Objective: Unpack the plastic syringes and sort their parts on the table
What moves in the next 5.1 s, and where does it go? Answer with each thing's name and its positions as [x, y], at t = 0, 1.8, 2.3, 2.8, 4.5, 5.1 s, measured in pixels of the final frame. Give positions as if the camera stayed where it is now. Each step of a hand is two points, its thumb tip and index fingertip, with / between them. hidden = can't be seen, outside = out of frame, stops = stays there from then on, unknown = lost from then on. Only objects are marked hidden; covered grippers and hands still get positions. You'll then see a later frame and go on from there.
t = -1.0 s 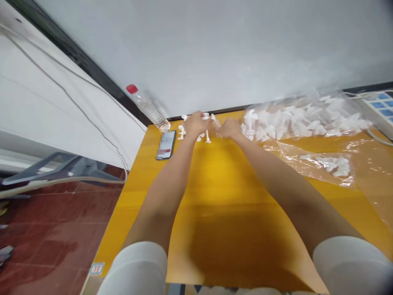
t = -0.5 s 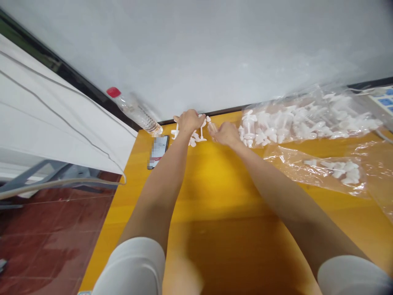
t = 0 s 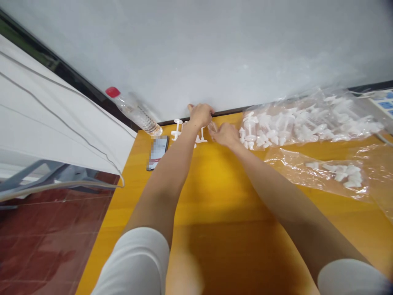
small clear plastic bag: [322, 172] [322, 172] [274, 184] [266, 190] hidden hidden
left hand: [209, 117]/[213, 116] [242, 160]/[242, 157] [249, 201]/[247, 197] [248, 210]/[245, 197] [248, 201]/[252, 189] [257, 201]/[257, 185]
right hand: [211, 129]/[217, 135] [292, 143]/[293, 135] [301, 182]/[299, 166] [297, 180]/[297, 169] unknown

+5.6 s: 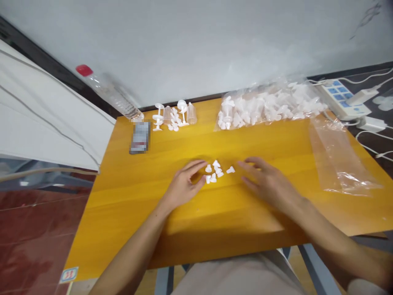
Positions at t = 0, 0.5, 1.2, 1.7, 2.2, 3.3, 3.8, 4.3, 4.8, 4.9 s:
white nozzle tip: [231, 170] [216, 116] [203, 111] [196, 108] stops
white nozzle tip: [209, 168] [202, 162] [200, 106] [198, 108] stops
white nozzle tip: [216, 164] [216, 164] [216, 164] [216, 164] [216, 165] [196, 110] [197, 112] stops
white nozzle tip: [208, 179] [208, 179] [208, 179] [208, 179] [207, 177] [206, 138] [200, 117] stops
white nozzle tip: [214, 178] [214, 178] [214, 178] [214, 178] [214, 178] [214, 178] [214, 178] [214, 178] [196, 135] [200, 116]
white nozzle tip: [220, 174] [220, 174] [220, 174] [220, 174] [220, 174] [220, 174] [220, 174] [218, 165] [220, 144] [214, 118]
left hand: [207, 175]/[210, 163] [203, 167]/[206, 165] [199, 109]/[200, 108] [194, 122]/[191, 120] [205, 180]/[209, 175] [206, 139]/[207, 137] [205, 115]/[203, 113] [212, 168]/[208, 162] [197, 137]/[197, 135] [198, 115]/[197, 113]
right hand: [248, 172]/[240, 162] [216, 118]/[215, 116] [204, 107]/[202, 106] [200, 110]/[195, 104] [219, 162]/[211, 169] [200, 116]/[199, 111] [219, 156]/[211, 152] [222, 162]/[221, 169] [223, 143]/[222, 148] [216, 118]/[214, 119]

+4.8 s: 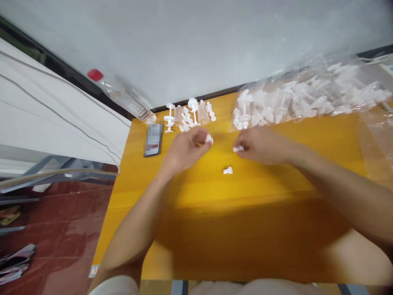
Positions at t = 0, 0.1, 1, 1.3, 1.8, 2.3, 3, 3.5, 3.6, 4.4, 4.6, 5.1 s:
small clear plastic bag: [243, 110] [243, 110] [243, 110] [243, 110] [243, 110] [243, 110] [245, 108] [253, 151] [257, 153] [258, 180] [259, 179] [266, 175]
white syringe plunger: hidden hidden hidden hidden hidden hidden hidden [253, 133] [256, 138] [250, 181] [253, 180] [249, 180]
clear syringe barrel: hidden hidden hidden hidden hidden hidden hidden [255, 154] [258, 159] [261, 170] [262, 173] [264, 181]
bunch of white nozzle tips: hidden hidden hidden [240, 122] [240, 122] [240, 122] [246, 148] [252, 172] [252, 175] [298, 174] [303, 173] [293, 171]
white nozzle tip: [209, 139] [213, 116] [213, 106] [213, 106] hidden hidden hidden hidden hidden hidden hidden hidden
white nozzle tip: [238, 149] [229, 118] [215, 111] [215, 111] hidden hidden hidden hidden hidden hidden hidden hidden
white nozzle tip: [228, 170] [228, 170] [226, 166] [220, 134] [223, 114] [222, 114] [217, 115] stops
left hand: [210, 142]/[210, 139] [211, 115]/[210, 113] [232, 169]/[228, 168] [219, 132]/[223, 134] [226, 117]/[225, 117] [225, 117]/[223, 116] [248, 129]/[251, 113] [266, 187]/[265, 161] [266, 195]/[255, 158] [231, 187]/[223, 168] [220, 184]/[213, 178] [244, 185]/[242, 176]
right hand: [241, 148]/[240, 154] [233, 118]/[229, 119] [226, 113]/[224, 108] [255, 107]/[254, 108] [239, 138]/[239, 143] [241, 145]/[242, 148] [262, 133]/[260, 141] [258, 134]/[261, 143] [266, 138]/[264, 142] [244, 192]/[245, 161] [246, 190]/[251, 156] [245, 200]/[253, 156]

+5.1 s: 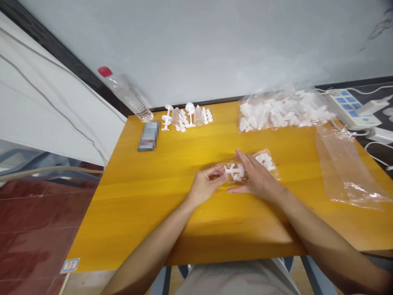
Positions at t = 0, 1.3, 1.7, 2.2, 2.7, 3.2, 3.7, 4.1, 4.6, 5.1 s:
small clear plastic bag: [247, 168] [251, 157] [274, 170] [293, 170] stops
white syringe plunger: [233, 171] [213, 155] [188, 167] [202, 158] [203, 161] [199, 160] [195, 160] [196, 168] [193, 163] [196, 159]
clear syringe barrel: [244, 170] [252, 156] [226, 165] [223, 157] [221, 156] [215, 153] [212, 153] [211, 159] [204, 149] [203, 146]
white nozzle tip: hidden [263, 158] [244, 163] [241, 160] [238, 156] [234, 152] [235, 151] [228, 153] [228, 140] [224, 105]
bunch of white nozzle tips: [265, 161] hidden hidden [306, 157] stops
left hand: [229, 176]/[228, 171] [198, 154]/[194, 158] [170, 166]/[169, 169] [212, 164]/[205, 146] [212, 163]/[208, 157] [208, 166]/[202, 154] [203, 164]/[199, 154] [201, 155]/[202, 162] [195, 151]/[196, 154] [197, 151]/[198, 154]
right hand: [229, 189]/[236, 149] [270, 145]/[265, 159] [286, 152]/[293, 161] [232, 139]/[247, 162] [234, 143]/[245, 163] [232, 145]/[242, 162] [235, 145]/[245, 161] [229, 151]/[236, 159] [227, 136]/[236, 148] [222, 105]/[226, 104]

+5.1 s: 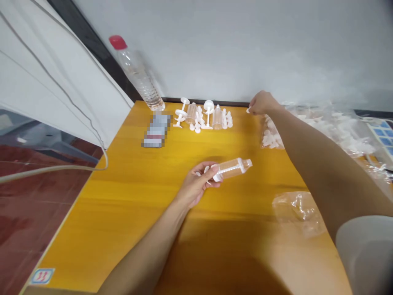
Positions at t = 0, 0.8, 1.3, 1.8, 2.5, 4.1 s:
small clear plastic bag: [301, 211] [301, 211] [301, 211] [301, 211] [301, 211] [316, 210]
white syringe plunger: [213, 173] [242, 164] [238, 118] stops
clear syringe barrel: [234, 168] [253, 124] [248, 119] [248, 116] stops
left hand: [220, 167]/[216, 167] [249, 169]/[235, 161] [239, 109]/[237, 107] [236, 107]/[234, 105] [244, 105]/[243, 99] [304, 238]/[294, 227]
right hand: [247, 110]/[250, 110] [251, 127]/[252, 132] [242, 116]/[249, 120] [247, 109]/[254, 115] unknown

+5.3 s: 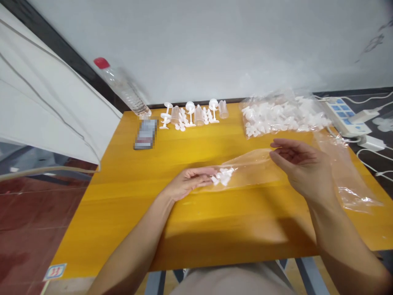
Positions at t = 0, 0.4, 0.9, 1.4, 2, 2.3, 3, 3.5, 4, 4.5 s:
small clear plastic bag: [249, 167] [240, 169] [249, 164] [256, 166] [253, 167] [253, 169] [257, 170] [254, 173] [291, 173] [334, 174]
bunch of white nozzle tips: [222, 176] [218, 172] [232, 169] [235, 170] [233, 177] [229, 180] [227, 180] [230, 183] [220, 171] [220, 171]
left hand: [210, 178]/[216, 173] [213, 180]/[216, 171] [228, 180]/[236, 167] [231, 179]/[240, 167] [235, 182]/[241, 168] [231, 183]/[236, 174] [230, 186]/[232, 182] [229, 186]/[235, 181] [219, 175]/[225, 170] [220, 175]/[225, 170]
right hand: [271, 151]/[274, 143] [269, 159]/[269, 155] [242, 173]/[239, 165] [241, 169]/[239, 164] [241, 171]/[237, 171] [244, 169]/[241, 168] [250, 168]/[247, 169] [247, 184]/[248, 164] unknown

